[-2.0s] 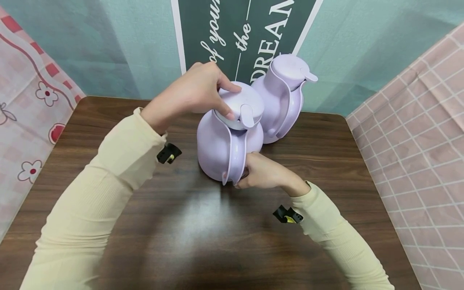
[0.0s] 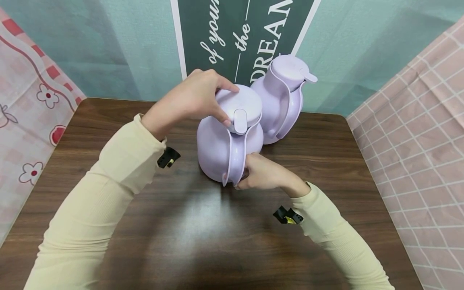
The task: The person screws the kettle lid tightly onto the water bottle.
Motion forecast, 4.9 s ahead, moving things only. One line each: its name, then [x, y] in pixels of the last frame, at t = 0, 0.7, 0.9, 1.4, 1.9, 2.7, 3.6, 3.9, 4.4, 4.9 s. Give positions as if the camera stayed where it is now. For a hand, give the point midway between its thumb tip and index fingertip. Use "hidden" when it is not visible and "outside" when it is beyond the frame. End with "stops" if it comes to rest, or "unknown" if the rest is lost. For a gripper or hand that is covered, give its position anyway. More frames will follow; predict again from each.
left hand: [238, 105] [236, 103] [235, 104] [225, 110] [217, 101] [226, 87] [218, 97] [218, 91] [225, 81] [214, 75]

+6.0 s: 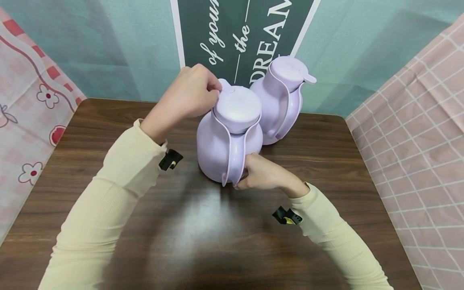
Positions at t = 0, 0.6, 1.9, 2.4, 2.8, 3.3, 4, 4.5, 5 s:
left hand: [217, 95] [228, 84] [227, 95] [231, 91] [231, 89] [226, 104] [227, 97] [232, 95] [228, 93]

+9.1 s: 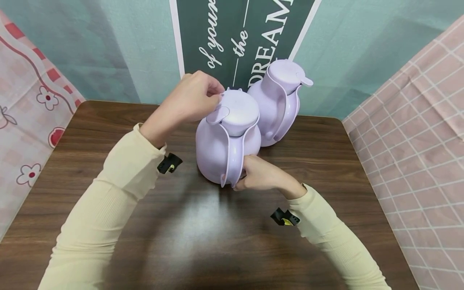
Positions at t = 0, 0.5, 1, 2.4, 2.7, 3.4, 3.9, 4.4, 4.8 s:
left hand: [223, 93] [215, 101] [217, 100] [207, 104] [211, 107] [217, 100] [224, 91] [217, 99] [216, 104]

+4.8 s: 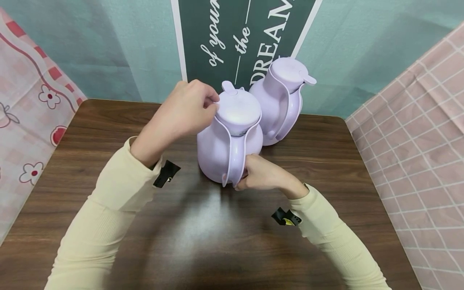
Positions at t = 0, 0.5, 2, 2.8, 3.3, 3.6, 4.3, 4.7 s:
left hand: [218, 100] [220, 101] [220, 96] [224, 94] [229, 91] [230, 90] [222, 97] [223, 96]

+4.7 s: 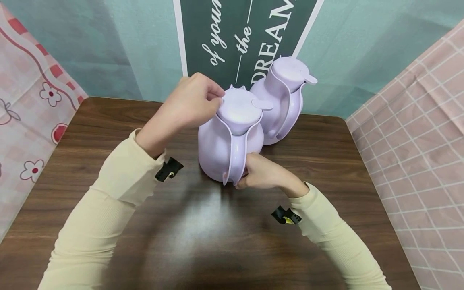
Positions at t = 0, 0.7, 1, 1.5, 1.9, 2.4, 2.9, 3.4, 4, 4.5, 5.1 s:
left hand: [224, 96] [226, 91] [227, 90] [228, 102] [232, 110] [232, 111] [232, 105] [229, 114] [232, 119] [233, 114] [232, 113]

